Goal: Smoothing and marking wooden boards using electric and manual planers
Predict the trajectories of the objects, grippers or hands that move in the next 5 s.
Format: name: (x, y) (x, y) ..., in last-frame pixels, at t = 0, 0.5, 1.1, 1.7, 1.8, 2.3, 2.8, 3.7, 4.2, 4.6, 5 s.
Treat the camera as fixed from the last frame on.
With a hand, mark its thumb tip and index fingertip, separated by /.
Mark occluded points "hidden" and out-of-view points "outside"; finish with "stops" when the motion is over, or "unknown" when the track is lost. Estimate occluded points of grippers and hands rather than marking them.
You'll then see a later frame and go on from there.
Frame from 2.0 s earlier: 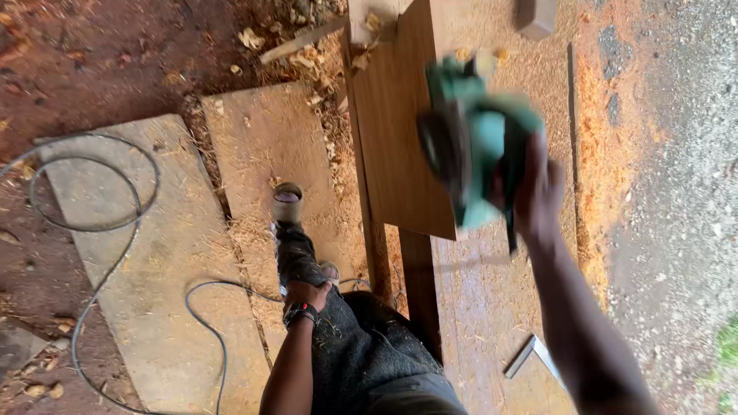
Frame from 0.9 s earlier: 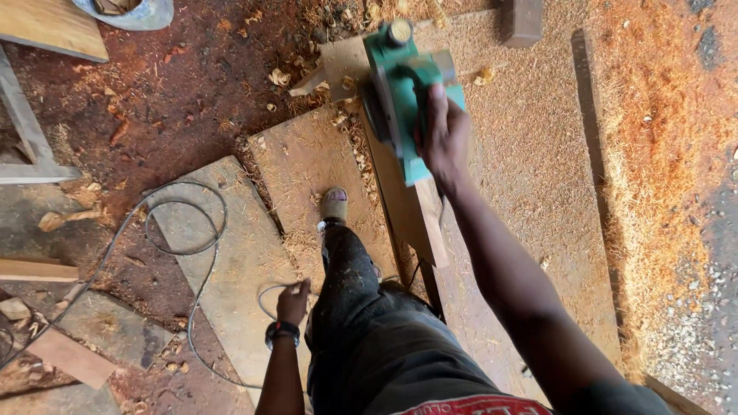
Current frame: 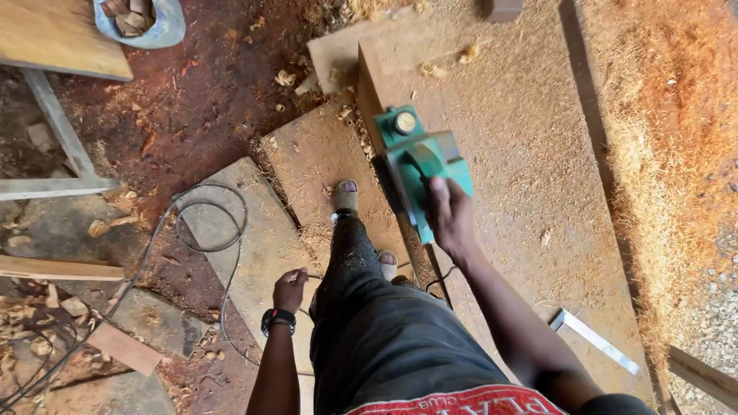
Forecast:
green electric planer: (422, 173) (387, 64) (474, 204) (571, 263) (573, 266) (591, 357) (583, 406) hidden hidden hidden hidden
wooden hand plane with crossbar handle: (502, 9) (502, 9) (502, 9) (502, 9) (502, 9) (502, 9) (502, 9) (502, 9) outside (479, 43) (453, 141)
left hand: (311, 258)/(304, 264) (283, 254)/(281, 262) (287, 210)/(281, 214) (334, 232)/(327, 231) (334, 232)/(327, 232) (364, 210)/(351, 209) (376, 206)/(361, 201) (315, 243)/(307, 247) unknown
right hand: (434, 178)/(427, 202) (411, 33)/(399, 75) (507, 203)/(517, 200) (588, 262)/(596, 267) (597, 268)/(601, 275) (634, 379)/(636, 383) outside (517, 14)/(538, 10) outside (519, 113)/(471, 90) (538, 210)/(475, 174)

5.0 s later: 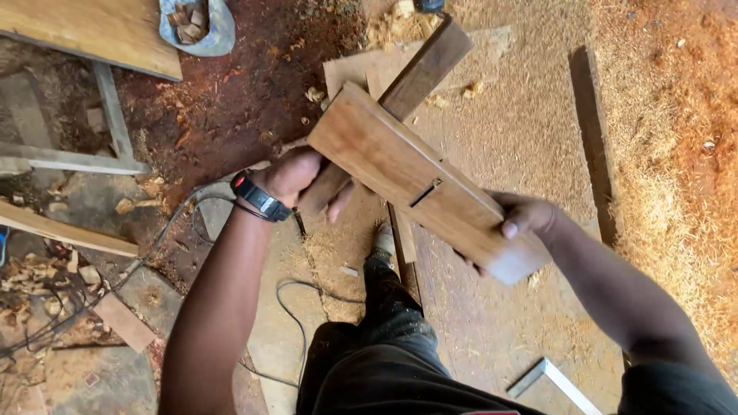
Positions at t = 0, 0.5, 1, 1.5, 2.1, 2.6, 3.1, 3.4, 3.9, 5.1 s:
wooden hand plane with crossbar handle: (421, 179) (424, 197) (420, 260) (378, 90) (388, 152) (400, 180) (382, 59) (396, 136) (401, 173) (399, 175)
left hand: (320, 141)/(365, 179) (420, 214)/(394, 197) (425, 303)/(417, 258) (381, 120)/(372, 86) (406, 201)/(383, 156) (403, 236)/(403, 192) (380, 76)/(372, 49) (398, 168)/(394, 126) (404, 229)/(403, 183) (398, 307)/(375, 289)
right hand: (491, 262)/(442, 215) (418, 232)/(435, 172) (410, 317)/(426, 265) (369, 114)/(393, 92) (378, 209)/(406, 175) (399, 238)/(412, 198) unknown

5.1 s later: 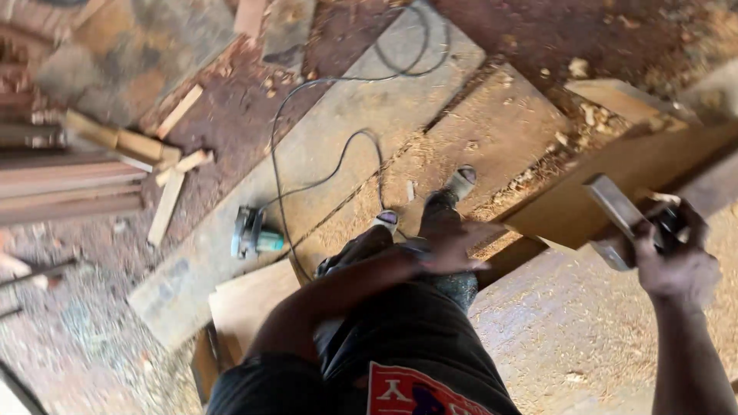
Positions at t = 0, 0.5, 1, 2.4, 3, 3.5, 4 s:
wooden hand plane with crossbar handle: (657, 207) (564, 169) (429, 182) (598, 242) outside (685, 225) (615, 247)
left hand: (484, 267)/(496, 237) (322, 308)/(324, 318) (319, 289)/(323, 291) (540, 273)/(580, 251) (692, 201)/outside (728, 145)/(728, 123) (533, 298)/(596, 255)
right hand: (643, 224)/(678, 204) (583, 178)/(590, 180) (447, 183)/(455, 177) (528, 275)/(579, 258) (698, 185)/(724, 192) (630, 254)/(656, 249) (545, 280)/(584, 265)

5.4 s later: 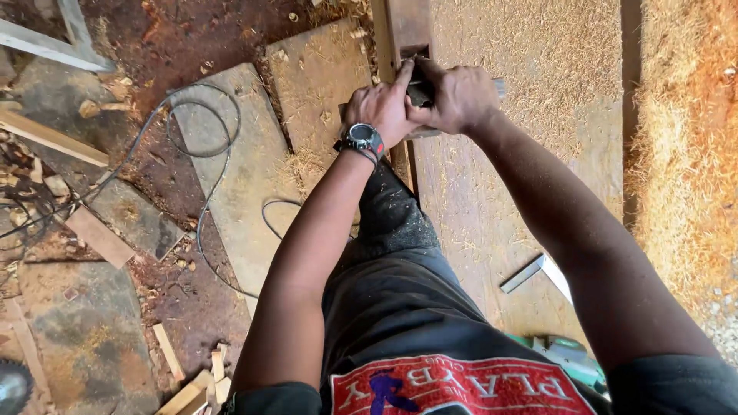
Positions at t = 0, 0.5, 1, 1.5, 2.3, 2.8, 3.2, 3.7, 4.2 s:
wooden hand plane with crossbar handle: (413, 52) (409, 71) outside outside outside outside (391, 70) outside outside
left hand: (427, 118)/(411, 60) (412, 142)/(409, 89) outside (394, 17)/outside outside outside (395, 152)/(391, 95) outside outside
right hand: (399, 111)/(422, 57) (395, 147)/(416, 95) outside (367, 7)/outside outside outside (380, 160)/(394, 96) outside outside

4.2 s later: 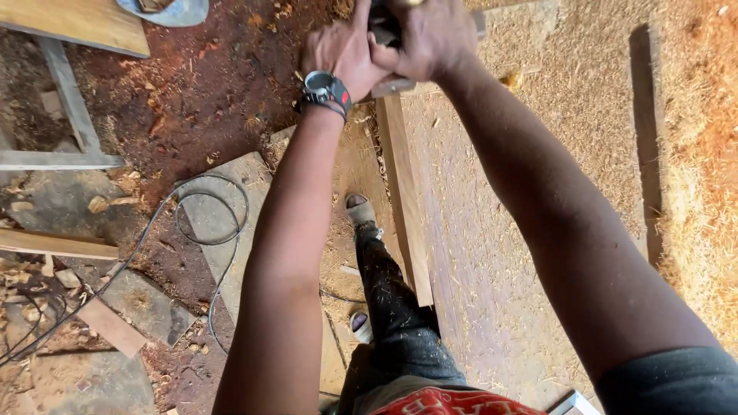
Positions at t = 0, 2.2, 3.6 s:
wooden hand plane with crossbar handle: (385, 23) outside (401, 200)
left hand: (389, 51)/outside (392, 14)/outside (405, 263)/(400, 206)
right hand: (365, 38)/(388, 8) (365, 4)/outside (389, 293)/(407, 214)

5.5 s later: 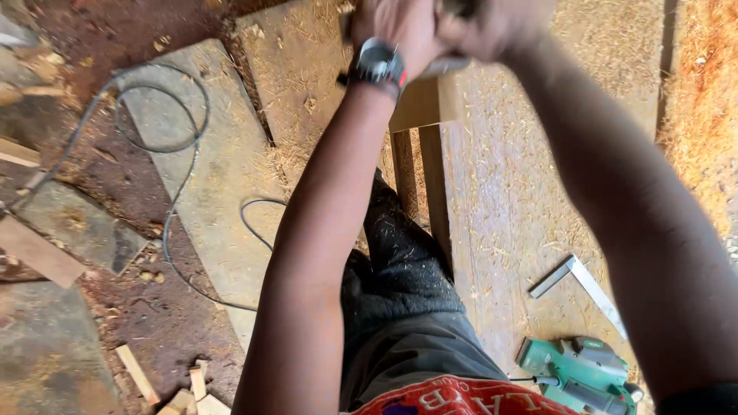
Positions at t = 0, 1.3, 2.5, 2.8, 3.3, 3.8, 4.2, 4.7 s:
wooden hand plane with crossbar handle: (450, 17) outside (435, 48) outside outside (436, 30) outside outside
left hand: (466, 19)/(442, 3) outside (440, 138)/(436, 72) outside outside (430, 131)/(433, 67) outside outside

